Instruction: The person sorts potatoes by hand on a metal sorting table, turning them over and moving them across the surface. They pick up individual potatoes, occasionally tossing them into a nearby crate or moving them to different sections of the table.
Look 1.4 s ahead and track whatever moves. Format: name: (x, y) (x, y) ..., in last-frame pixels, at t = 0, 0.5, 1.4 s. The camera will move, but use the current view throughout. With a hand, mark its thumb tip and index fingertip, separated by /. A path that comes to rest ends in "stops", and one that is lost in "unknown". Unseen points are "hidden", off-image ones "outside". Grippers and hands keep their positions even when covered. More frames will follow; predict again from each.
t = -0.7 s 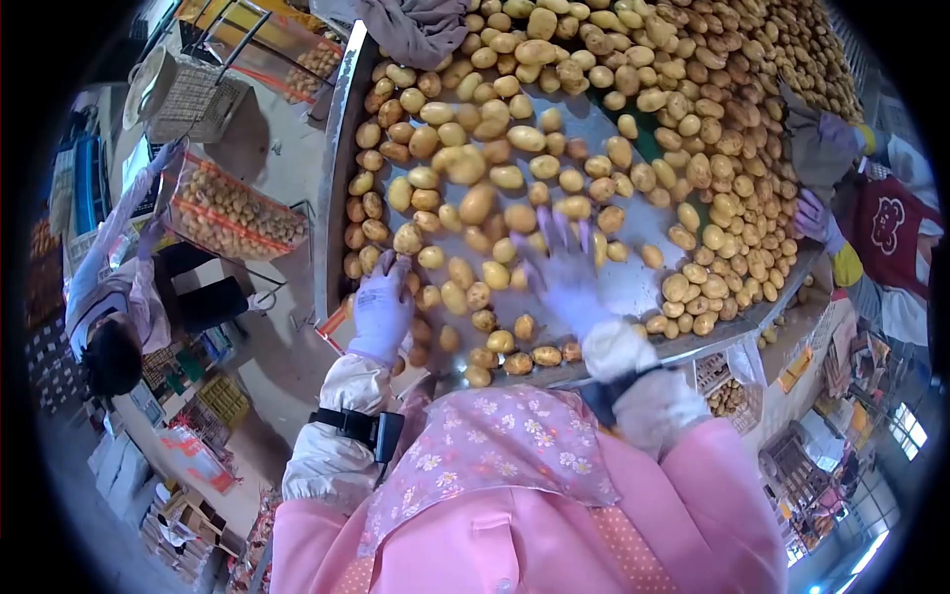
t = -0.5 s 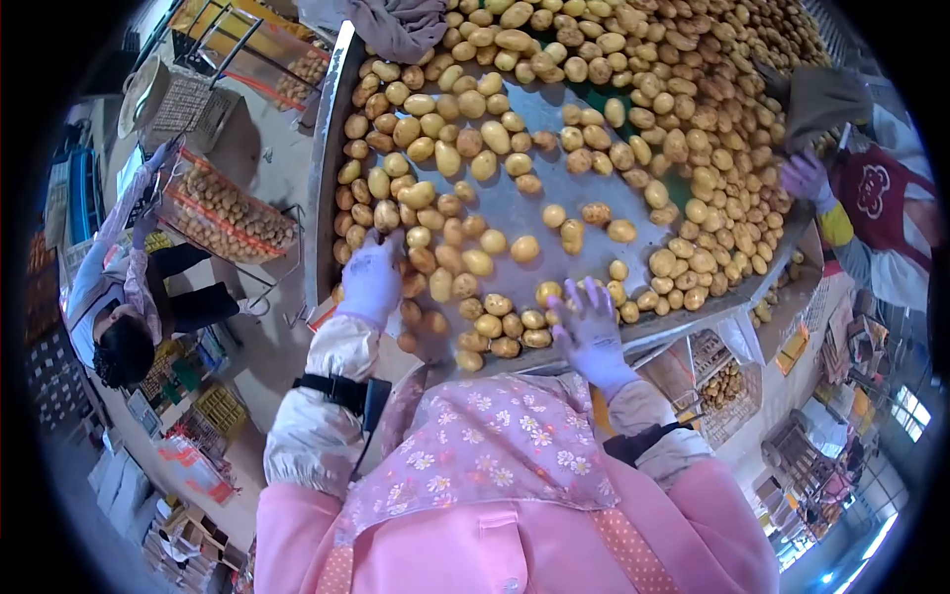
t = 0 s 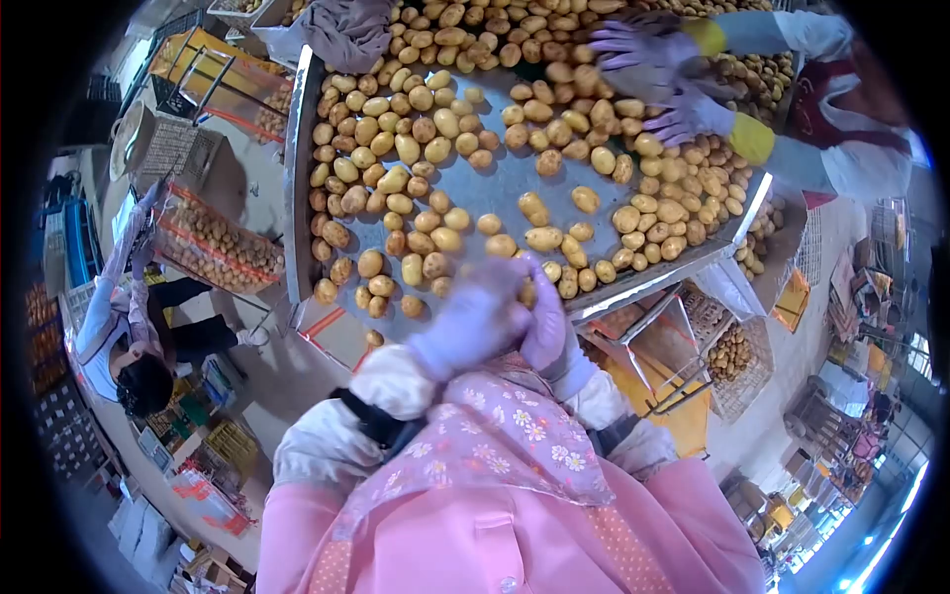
left hand: (515, 297)/(520, 266) (460, 248)/(456, 207) (420, 235)/(432, 207)
right hand: (518, 305)/(521, 257) (676, 304)/(679, 297) (509, 170)/(507, 168)

